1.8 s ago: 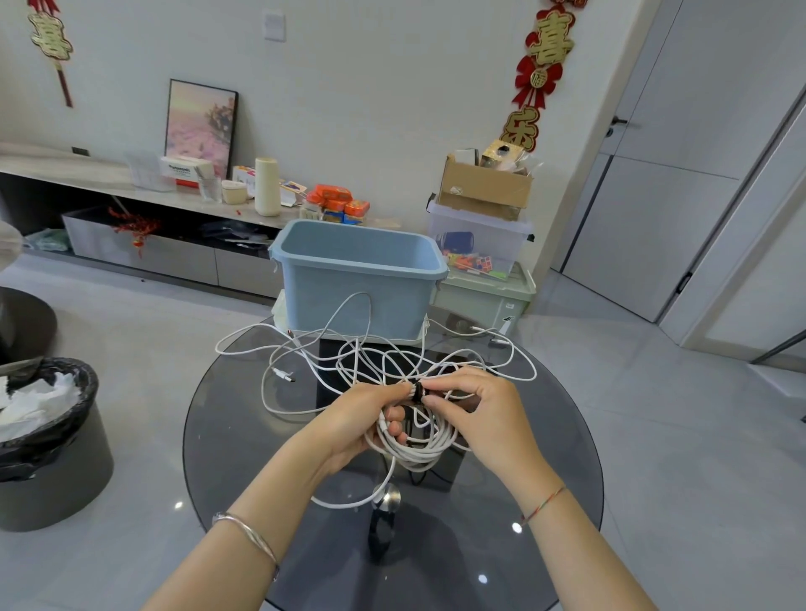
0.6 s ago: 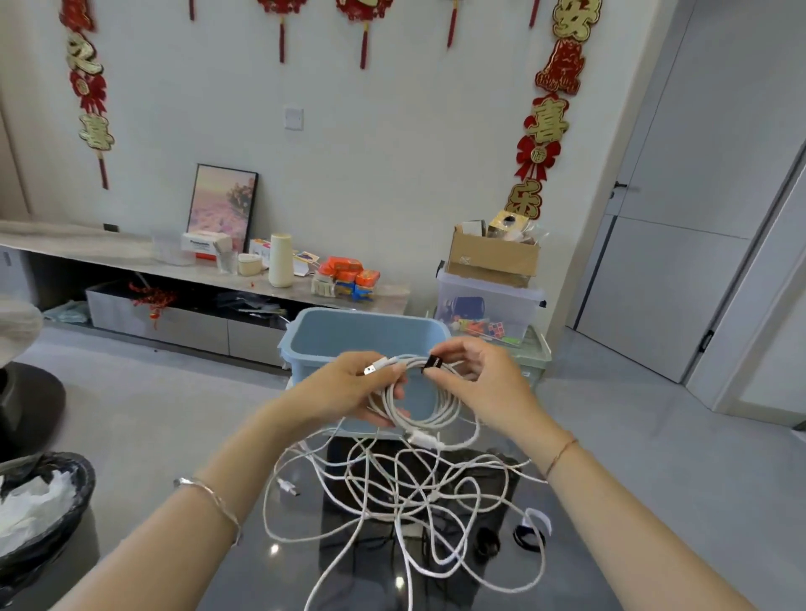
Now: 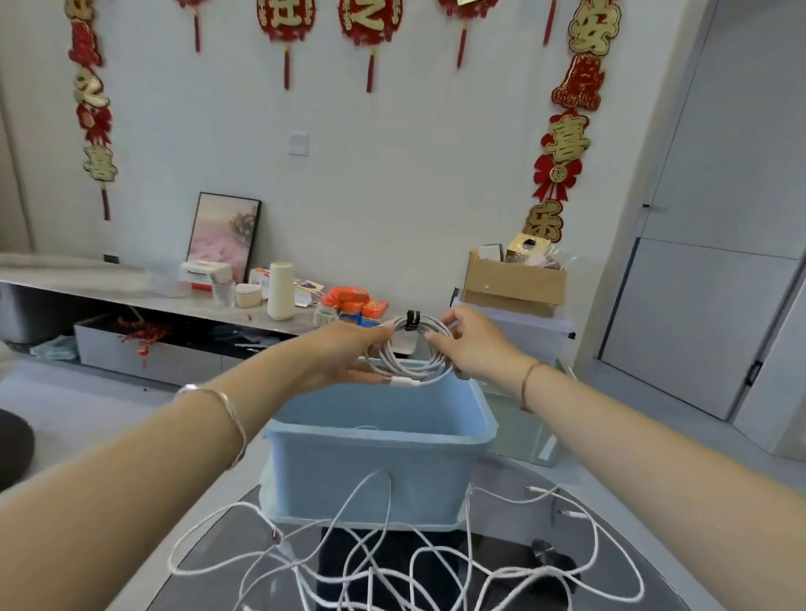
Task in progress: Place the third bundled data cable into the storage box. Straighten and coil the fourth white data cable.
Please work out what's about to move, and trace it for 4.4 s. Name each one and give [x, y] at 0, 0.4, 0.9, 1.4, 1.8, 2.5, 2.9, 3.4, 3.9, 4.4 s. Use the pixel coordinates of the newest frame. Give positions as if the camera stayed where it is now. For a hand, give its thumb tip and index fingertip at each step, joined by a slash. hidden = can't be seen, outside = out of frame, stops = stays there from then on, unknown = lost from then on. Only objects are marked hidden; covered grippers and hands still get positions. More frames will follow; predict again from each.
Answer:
coiled white data cable with black tie: [411, 350] [408, 419] hidden hidden hidden hidden hidden hidden hidden hidden
grey-white data cable: [422, 577] [422, 577] [422, 577] outside [525, 572] [550, 428] [538, 376] [554, 339] [575, 310] [504, 304]
left hand: [396, 327]/[402, 342] [402, 423]/[385, 426] [410, 424]/[418, 416] outside/[383, 582] outside/[473, 539] outside/[550, 515] [508, 383]/[538, 474] [518, 235]/[527, 266] [488, 477]/[484, 502] [443, 245]/[454, 250]
right hand: [424, 330]/[434, 330] [424, 427]/[436, 426] [469, 414]/[462, 408] outside [553, 519]/[560, 507] [606, 334]/[615, 316] [619, 388]/[594, 351] [507, 438]/[499, 499] [674, 167]/[660, 214] [572, 296]/[521, 285]

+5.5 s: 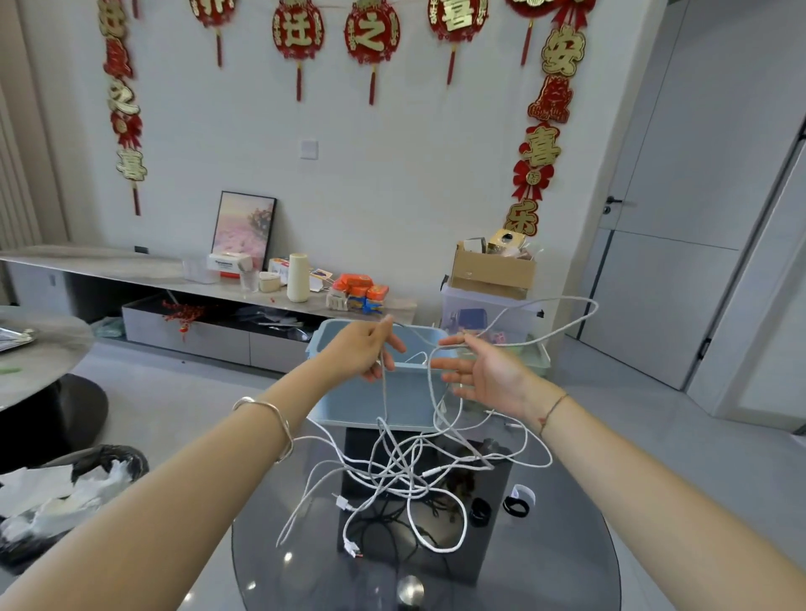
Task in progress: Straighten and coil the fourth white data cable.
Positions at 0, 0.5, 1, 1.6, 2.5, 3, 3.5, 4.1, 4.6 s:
grey-white data cable: [435, 353] [426, 365] [442, 336] [450, 342] [447, 318] [480, 258] [415, 269] [393, 327] [407, 315]
left hand: [391, 314]/[403, 347] [397, 315]/[407, 337] [398, 436]/[404, 431] [363, 429]/[379, 416] [375, 336]/[361, 321] [455, 386]/[464, 352] [431, 324]/[450, 348] [413, 283]/[414, 298] [413, 199]/[437, 195]
right hand: [457, 333]/[440, 344] [431, 357]/[430, 368] [466, 289]/[459, 300] [461, 305]/[456, 314] [461, 283]/[443, 284] [510, 202]/[490, 197] [495, 294]/[476, 290] [431, 326]/[438, 328] [405, 319]/[395, 323]

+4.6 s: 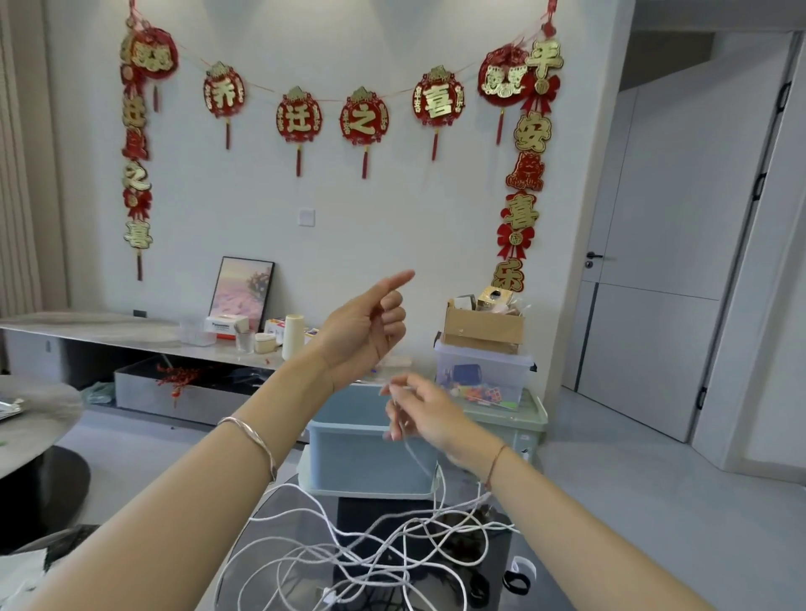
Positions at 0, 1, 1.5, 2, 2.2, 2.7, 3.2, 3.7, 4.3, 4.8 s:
grey-white data cable: [393, 384] [417, 358] [371, 400] [403, 413] [399, 410] [389, 393] [364, 405] [404, 424] [358, 396] [406, 447]
left hand: [395, 281]/[416, 277] [412, 329]/[411, 356] [339, 311]/[368, 302] [408, 395]/[423, 440] [413, 390]/[426, 436] [362, 335]/[392, 326] [366, 349]/[390, 361] [415, 401]/[422, 453] [363, 342]/[383, 361] [421, 432]/[434, 486]
right hand: [392, 387]/[383, 392] [438, 345]/[427, 378] [403, 446]/[397, 444] [400, 414]/[438, 411] [425, 393]/[438, 398] [404, 439]/[396, 442] [375, 456]/[384, 465] [427, 393]/[443, 403] [384, 465]/[373, 474] [431, 377]/[438, 394]

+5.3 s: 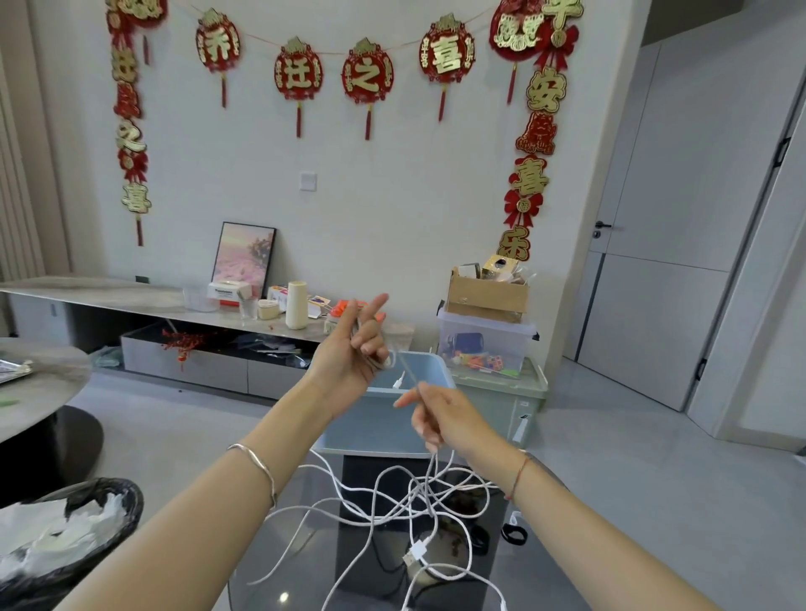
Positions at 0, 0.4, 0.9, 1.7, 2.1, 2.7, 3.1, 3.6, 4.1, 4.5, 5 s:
grey-white data cable: [384, 359] [355, 343] [394, 406] [369, 370] [363, 375] [366, 363] [340, 365] [330, 353] [348, 351] [392, 375] [370, 340]
loose white data cable: [409, 506] [409, 506] [409, 506] [409, 506] [409, 506] [409, 506] [429, 485] [428, 517] stops
left hand: [359, 298]/[392, 296] [384, 334]/[381, 308] [414, 380]/[403, 414] [358, 340]/[361, 352] [356, 368]/[359, 380] [369, 354]/[381, 369] [338, 357]/[351, 367] [329, 344]/[343, 353] [341, 341]/[355, 350] [404, 365]/[405, 389] [357, 320]/[357, 338]
right hand: [418, 382]/[397, 406] [386, 441]/[374, 437] [408, 393]/[421, 388] [407, 414]/[403, 430] [436, 368]/[424, 384] [422, 383]/[423, 408] [463, 335]/[464, 355] [462, 442]/[456, 445] [434, 483]/[437, 488] [418, 353]/[414, 364] [446, 415]/[437, 429]

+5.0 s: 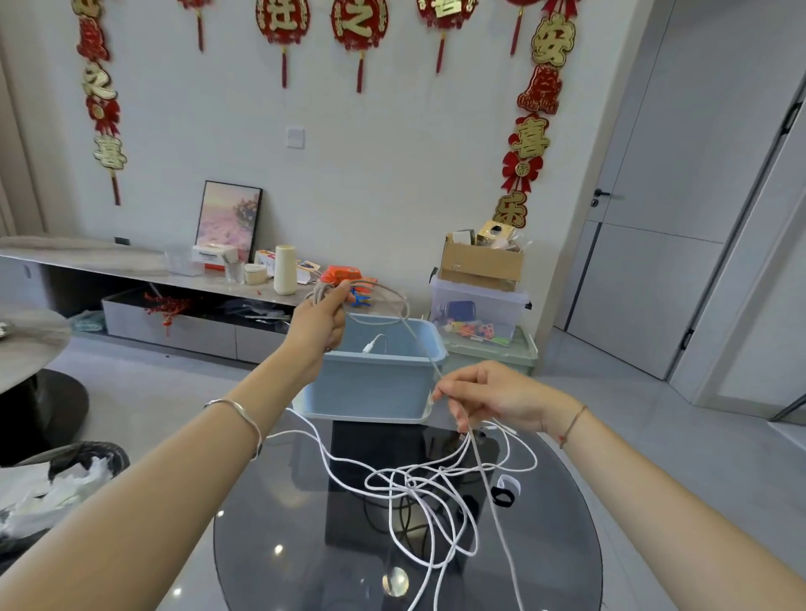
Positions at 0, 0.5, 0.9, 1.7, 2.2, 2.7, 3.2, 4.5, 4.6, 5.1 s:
grey-white data cable: [359, 302] [379, 307] [385, 328] [349, 320] [374, 341] [389, 340] [327, 334] [328, 350] [322, 346] [368, 379]
left hand: [345, 282]/[345, 300] [360, 271]/[380, 281] [380, 285]/[363, 310] [331, 251]/[343, 268] [379, 300]/[379, 357] [387, 289]/[353, 321] [333, 279]/[353, 283] [321, 294]/[337, 292] [326, 291]/[348, 307] [369, 322]/[374, 398]
right hand: [438, 382]/[429, 395] [447, 367]/[451, 355] [403, 336]/[414, 304] [371, 385]/[359, 395] [397, 310]/[420, 333] [414, 300]/[416, 334] [364, 376]/[374, 387] [395, 405]/[369, 383] [389, 422]/[367, 403] [374, 367]/[385, 364]

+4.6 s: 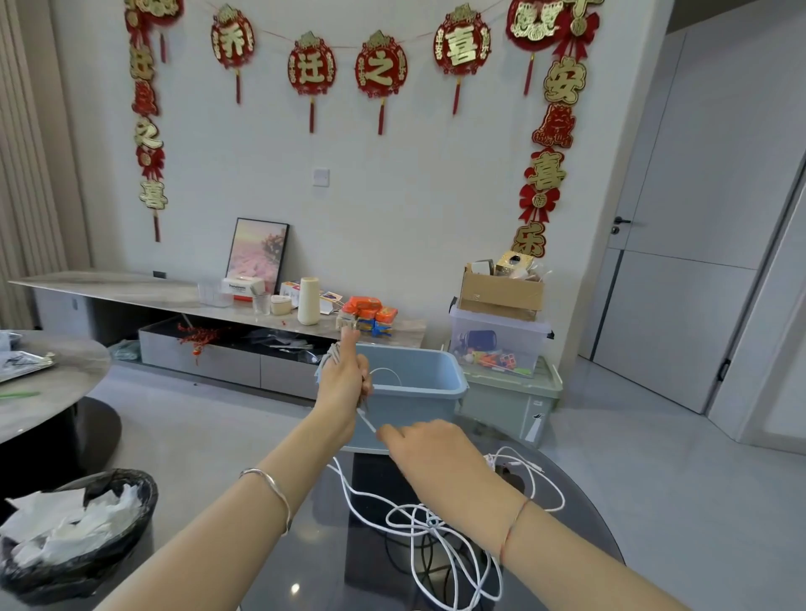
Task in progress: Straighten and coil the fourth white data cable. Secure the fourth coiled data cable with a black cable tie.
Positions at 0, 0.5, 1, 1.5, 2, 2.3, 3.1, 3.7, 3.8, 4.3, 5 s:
grey-white data cable: [346, 380] [391, 414] [406, 434] [407, 446] [432, 493] [447, 516] [468, 513] [443, 493] [438, 491] [400, 483] [411, 496]
black cable tie: [527, 536] [527, 536] [527, 536] [527, 536] [527, 536] [527, 536] [527, 536] [481, 466] [453, 466] [417, 465] [430, 486]
left hand: [351, 327]/[371, 342] [391, 357]/[396, 432] [412, 359]/[402, 416] [414, 378]/[388, 421] [425, 430]/[424, 462] [442, 452]/[433, 487] [451, 463]/[443, 501] [420, 443]/[419, 490] [414, 444]/[421, 490] [402, 444]/[414, 460] [419, 459]/[425, 480]
right hand: [411, 456]/[389, 437] [396, 402]/[407, 399] [414, 387]/[426, 376] [416, 388]/[411, 411] [438, 424]/[446, 435] [453, 454]/[457, 461] [525, 547]/[526, 545] [488, 467]/[488, 459] [461, 468]/[466, 443] [424, 477]/[429, 452] [439, 480]/[431, 475]

